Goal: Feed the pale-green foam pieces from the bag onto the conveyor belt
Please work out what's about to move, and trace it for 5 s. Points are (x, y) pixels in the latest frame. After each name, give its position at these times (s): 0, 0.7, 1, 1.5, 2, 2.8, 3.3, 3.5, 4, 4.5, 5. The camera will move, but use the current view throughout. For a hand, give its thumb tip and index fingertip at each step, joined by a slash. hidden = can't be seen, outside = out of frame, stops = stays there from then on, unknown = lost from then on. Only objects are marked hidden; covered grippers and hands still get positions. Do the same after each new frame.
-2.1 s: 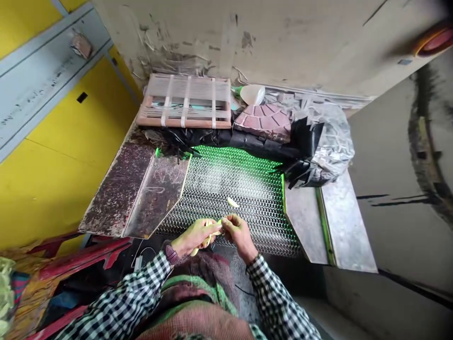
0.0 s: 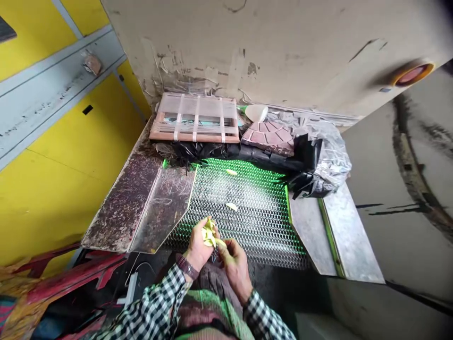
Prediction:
handful of pale-green foam pieces: (210, 234) (205, 238) (208, 237) (205, 234) (205, 235) (204, 240) (206, 245) (202, 244) (207, 237) (214, 235) (210, 239)
pale-green foam piece: hidden hidden hidden (224, 230) (225, 206) (225, 206) hidden hidden hidden hidden hidden
left hand: (209, 220)/(210, 219) (208, 226)/(212, 225) (213, 227)/(218, 223) (211, 224)/(210, 224) (211, 225)/(210, 226) (211, 227)/(207, 227) (214, 229)/(213, 231) (208, 227)/(207, 227) (209, 224)/(209, 221) (220, 223)/(218, 221) (214, 229)/(211, 224)
right hand: (221, 245)/(219, 252) (219, 237)/(219, 239) (219, 234)/(218, 234) (227, 224)/(229, 226) (233, 227)/(231, 230) (236, 223)/(235, 228) (228, 227)/(227, 235) (231, 226)/(232, 228) (237, 230)/(237, 234) (224, 232)/(222, 234) (227, 237)/(226, 235)

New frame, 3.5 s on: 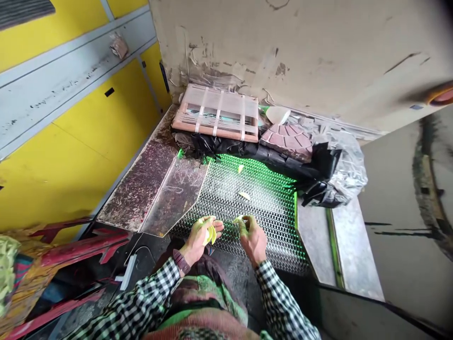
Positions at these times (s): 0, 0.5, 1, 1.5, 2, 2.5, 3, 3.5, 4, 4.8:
handful of pale-green foam pieces: (210, 232) (214, 227) (222, 225) (217, 229) (209, 223) (214, 224) (215, 224) (211, 230) (221, 228) (209, 226)
left hand: (217, 217)/(215, 217) (217, 214)/(218, 212) (229, 215)/(227, 213) (222, 220)/(219, 215) (214, 214)/(212, 211) (215, 212)/(218, 209) (215, 213)/(219, 211) (216, 215)/(220, 213) (226, 219)/(229, 218) (211, 222)/(211, 215)
right hand: (239, 220)/(239, 222) (244, 224)/(242, 229) (232, 224)/(229, 226) (234, 229)/(232, 228) (238, 221)/(236, 223) (219, 231)/(216, 232) (236, 220)/(236, 219) (241, 224)/(238, 228) (232, 223)/(230, 225) (240, 179)/(237, 177)

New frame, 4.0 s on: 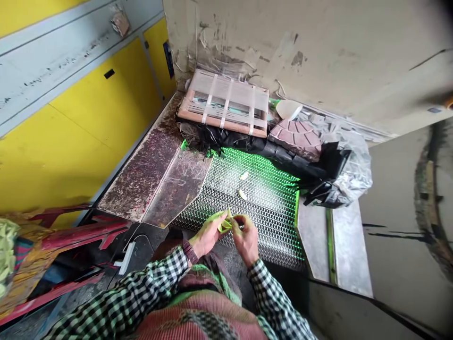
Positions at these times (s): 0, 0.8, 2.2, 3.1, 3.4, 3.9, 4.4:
clear plastic bag of pale-green foam pieces: (6, 257) (6, 257) (6, 257) (6, 257) (6, 257) (6, 257) outside
handful of pale-green foam pieces: (222, 223) (210, 221) hidden hidden hidden hidden hidden
left hand: (228, 215)/(231, 214) (212, 216)/(213, 210) (196, 227)/(201, 223) outside outside outside outside
right hand: (233, 219)/(231, 220) (243, 175)/(240, 173) (243, 211)/(241, 209) (81, 268)/(90, 266) (57, 258)/(67, 257) (22, 247)/(41, 234) outside

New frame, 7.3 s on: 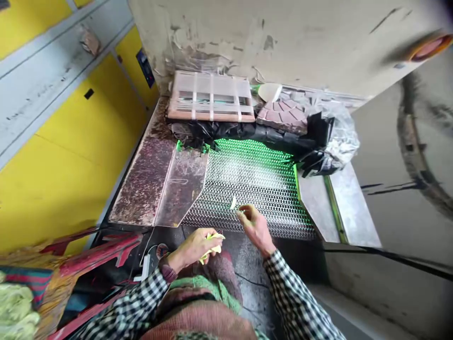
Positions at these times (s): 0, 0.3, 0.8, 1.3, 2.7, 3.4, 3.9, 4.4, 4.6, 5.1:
handful of pale-green foam pieces: (211, 246) (237, 233) (222, 224) (222, 210) (227, 216) (222, 216) (219, 214) (203, 218) (196, 216) (200, 199)
left hand: (225, 239)/(219, 247) (253, 227)/(244, 232) (234, 210)/(228, 217) (229, 196)/(227, 202) (232, 201)/(231, 205) (229, 202)/(226, 205) (224, 201)/(224, 204) (210, 199)/(212, 204) (201, 196)/(204, 200) (200, 184)/(204, 184)
right hand: (236, 213)/(237, 212) (248, 219)/(246, 225) (253, 209)/(248, 206) (238, 204)/(234, 205) (239, 215)/(237, 211) (241, 200)/(239, 205) (240, 201)/(238, 205) (235, 172)/(228, 166) (237, 160)/(234, 162) (218, 196)/(218, 201)

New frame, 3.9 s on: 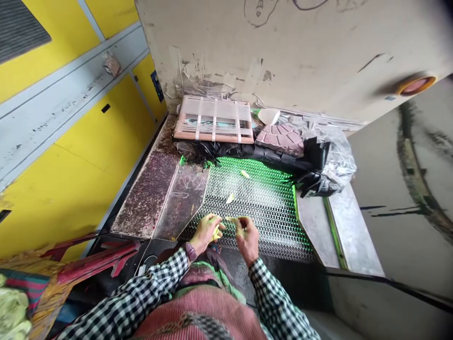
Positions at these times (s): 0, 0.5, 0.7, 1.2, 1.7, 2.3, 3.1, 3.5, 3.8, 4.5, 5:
handful of pale-green foam pieces: (216, 230) (200, 235) (193, 232) (198, 215) (224, 219) (230, 228) (225, 233) (219, 231) (219, 232) (217, 228) (201, 223)
left hand: (222, 218)/(222, 221) (208, 216)/(209, 220) (200, 213)/(202, 217) (199, 201)/(203, 200) (225, 205)/(225, 202) (231, 213)/(231, 210) (226, 218)/(226, 214) (222, 216)/(221, 213) (223, 215)/(223, 212) (223, 212)/(226, 209) (206, 211)/(209, 207)
right hand: (237, 219)/(235, 222) (234, 188)/(228, 182) (236, 177)/(234, 178) (216, 213)/(215, 218) (230, 220)/(230, 223) (241, 225)/(239, 230) (250, 223)/(249, 227) (249, 220)/(249, 220) (246, 207)/(246, 212) (244, 177)/(243, 171) (250, 192)/(250, 196)

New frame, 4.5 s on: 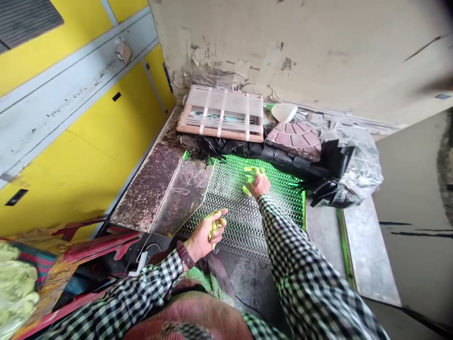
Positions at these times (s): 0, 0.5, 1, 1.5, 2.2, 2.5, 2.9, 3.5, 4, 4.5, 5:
handful of pale-green foam pieces: (214, 230) (198, 223) (227, 231) (218, 234) (214, 228) (220, 231) (225, 232) (223, 235) (217, 237) (202, 232) (211, 225)
left hand: (222, 215)/(226, 211) (204, 212)/(209, 207) (235, 220)/(239, 211) (223, 220)/(226, 215) (219, 221)/(219, 210) (225, 222)/(228, 211) (228, 228)/(229, 220) (230, 228)/(230, 222) (222, 230)/(221, 224) (207, 224)/(210, 216) (216, 222)/(218, 208)
right hand: (250, 178)/(250, 171) (254, 195)/(254, 199) (241, 231)/(236, 223) (254, 224)/(253, 223) (243, 232)/(243, 233) (229, 232)/(228, 227) (243, 225)/(242, 223) (241, 228)/(240, 228) (236, 235)/(233, 235) (236, 189)/(234, 186) (236, 217)/(236, 222)

